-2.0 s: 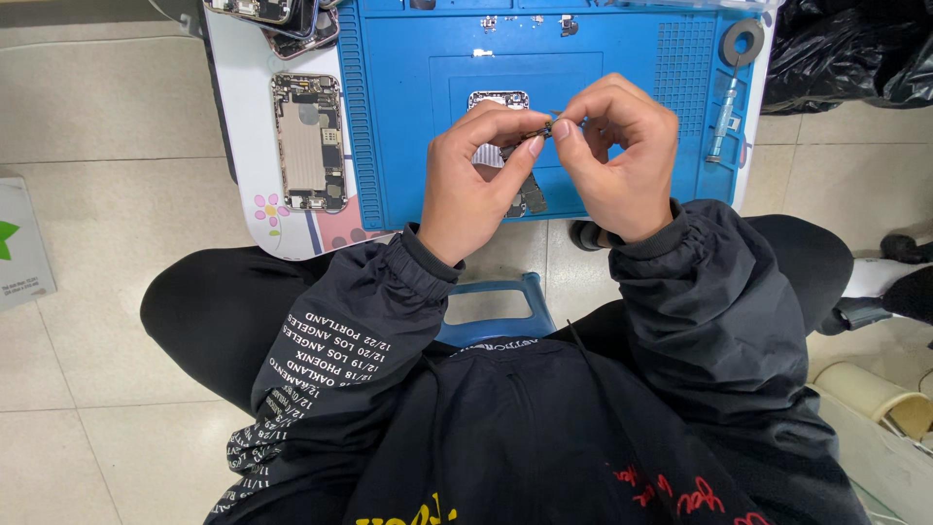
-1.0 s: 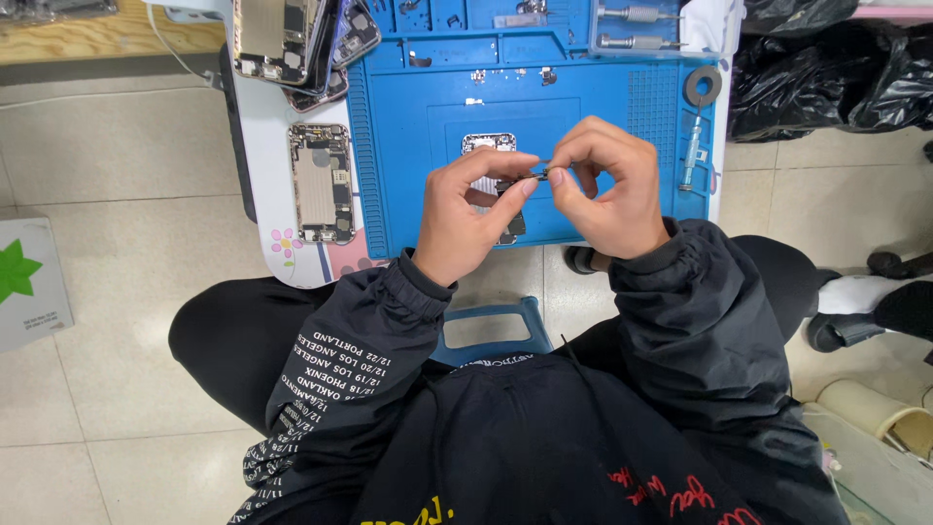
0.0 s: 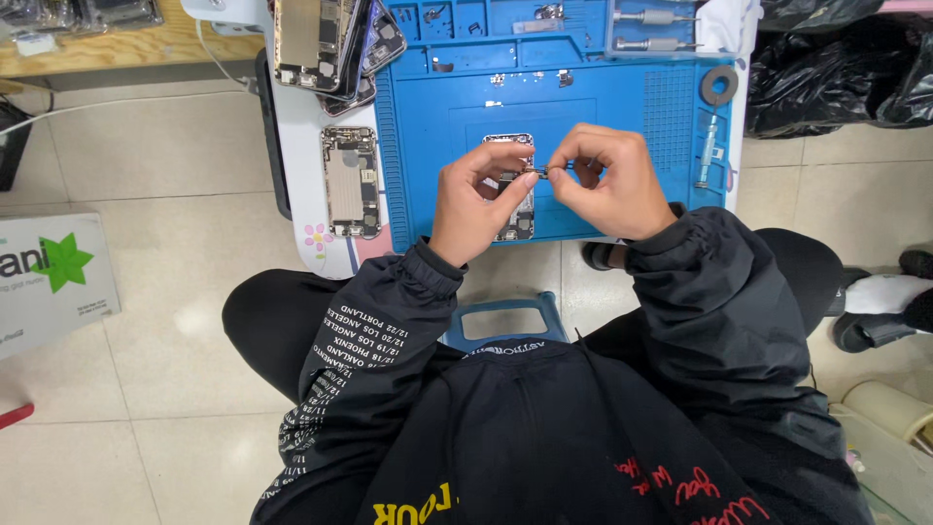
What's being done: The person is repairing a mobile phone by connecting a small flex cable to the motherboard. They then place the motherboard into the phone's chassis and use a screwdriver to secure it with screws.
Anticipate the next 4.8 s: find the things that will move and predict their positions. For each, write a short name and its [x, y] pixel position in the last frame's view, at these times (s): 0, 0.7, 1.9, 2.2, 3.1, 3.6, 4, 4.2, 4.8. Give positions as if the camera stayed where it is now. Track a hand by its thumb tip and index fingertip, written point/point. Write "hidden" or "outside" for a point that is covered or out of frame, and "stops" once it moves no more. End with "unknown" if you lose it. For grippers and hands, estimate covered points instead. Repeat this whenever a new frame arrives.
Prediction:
phone motherboard: [506, 187] [502, 172] [462, 261] [449, 266] [461, 260] [460, 274] [497, 288] [504, 283] [472, 275]
small black flex cable: [545, 174] [547, 163] [618, 175] [669, 201] [593, 227] [571, 228] [586, 230] [581, 231] [573, 239]
left hand: [534, 174]/[532, 147] [528, 164]/[531, 143] [462, 237]/[463, 232] [456, 238]/[453, 228] [464, 228]/[463, 221] [462, 245]/[460, 237] [505, 257]/[507, 249] [516, 254]/[515, 244] [476, 247]/[474, 240]
right hand: [551, 166]/[554, 177] [552, 163]/[543, 165] [629, 180]/[633, 181] [672, 212]/[676, 197] [606, 225]/[595, 227] [582, 229]/[576, 230] [593, 236]/[594, 233] [590, 234]/[590, 233] [583, 244]/[582, 242]

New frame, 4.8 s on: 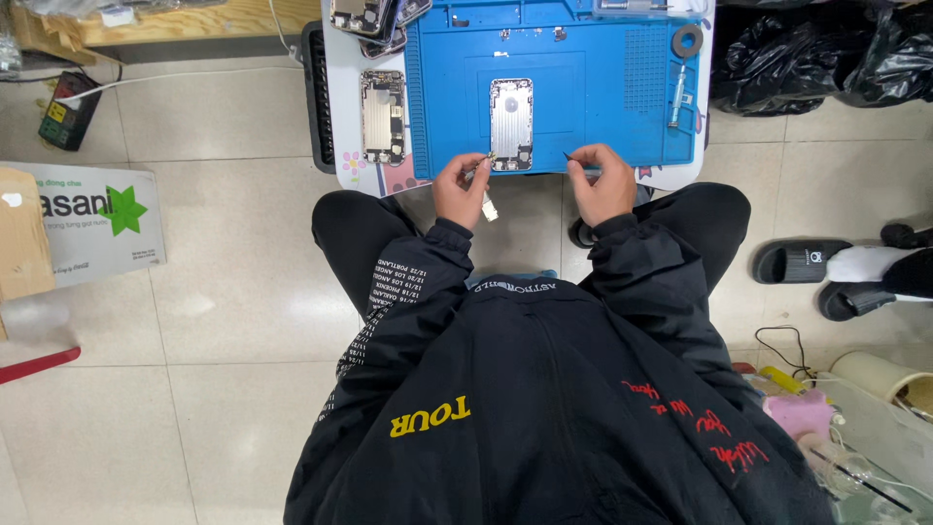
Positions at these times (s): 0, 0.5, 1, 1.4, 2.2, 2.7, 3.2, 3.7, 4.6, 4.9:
phone motherboard: [483, 188] [471, 203] [476, 208] [438, 200] [459, 191] [525, 9] [531, 25] [532, 27] [526, 33] [527, 33]
small black flex cable: [567, 156] [590, 159] [610, 160] [640, 155] [710, 143] outside outside outside outside outside
left hand: [487, 162]/[485, 158] [477, 175]/[474, 171] [482, 182]/[479, 178] [432, 176]/[434, 170] [458, 164]/[457, 158] outside outside outside stops
right hand: [576, 160]/[575, 159] [594, 168]/[597, 164] [612, 169]/[615, 166] [726, 147]/[729, 142] [713, 151]/[718, 144] outside outside outside outside outside

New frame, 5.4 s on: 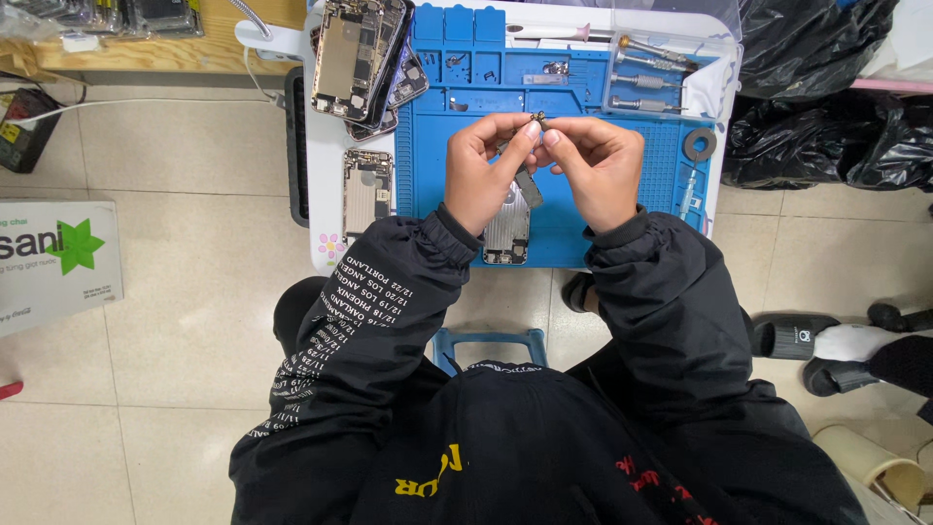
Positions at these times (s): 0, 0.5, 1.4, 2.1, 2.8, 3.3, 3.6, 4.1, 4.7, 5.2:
left hand: [536, 129]/[539, 121] [536, 128]/[537, 117] [538, 128]/[543, 121] [538, 129]/[542, 124] [540, 131]/[544, 125] [539, 132]/[544, 127] [539, 131]/[543, 128] [539, 133]/[543, 130] [544, 137]/[545, 137] [538, 135]/[539, 146]

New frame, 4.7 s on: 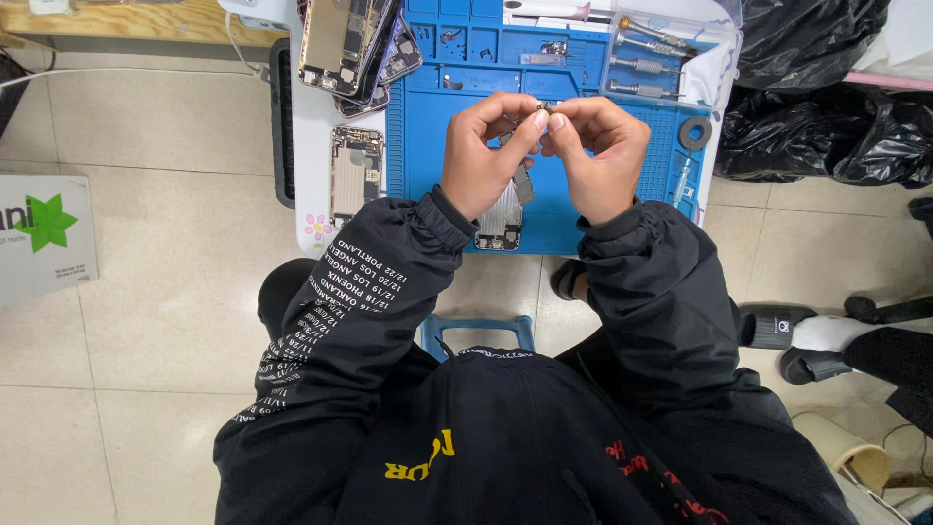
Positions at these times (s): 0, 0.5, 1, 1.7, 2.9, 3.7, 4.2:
phone motherboard: [518, 157] [505, 142] [506, 144] [507, 140] [515, 134] stops
right hand: [552, 116]/[551, 112] [543, 124]/[541, 120] [544, 129]/[532, 130] [544, 129]/[539, 132] [558, 114]/[551, 111] stops

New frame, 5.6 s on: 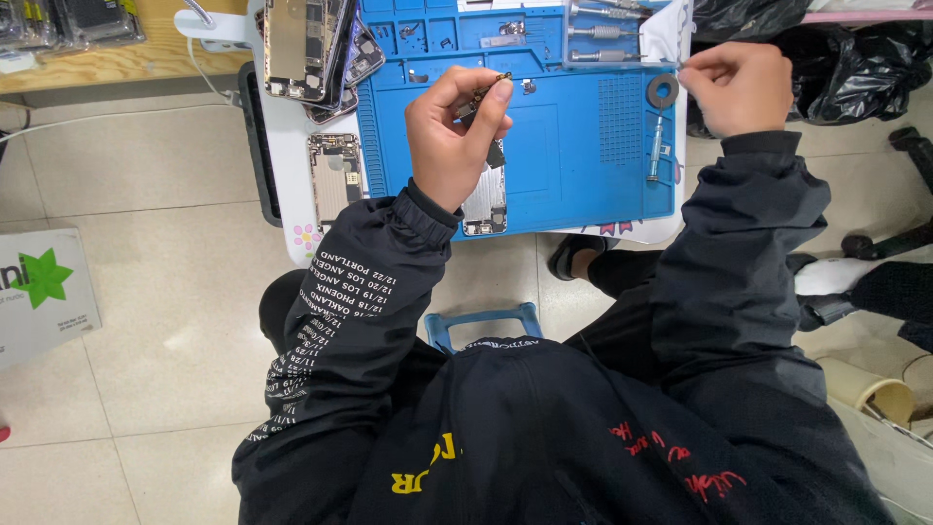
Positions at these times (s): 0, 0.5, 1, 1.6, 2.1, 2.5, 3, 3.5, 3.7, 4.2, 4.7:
left hand: [505, 88]/[505, 89] [508, 92]/[508, 101] [516, 99]/[517, 112] [511, 94]/[510, 101] [498, 86]/[501, 87] [475, 73]/[474, 71] [479, 80]/[481, 79] stops
right hand: [684, 69]/[687, 67] [689, 97]/[692, 97] [697, 95]/[694, 98] [708, 90]/[702, 91] [510, 119]/[500, 114] [499, 117]/[501, 124] stops

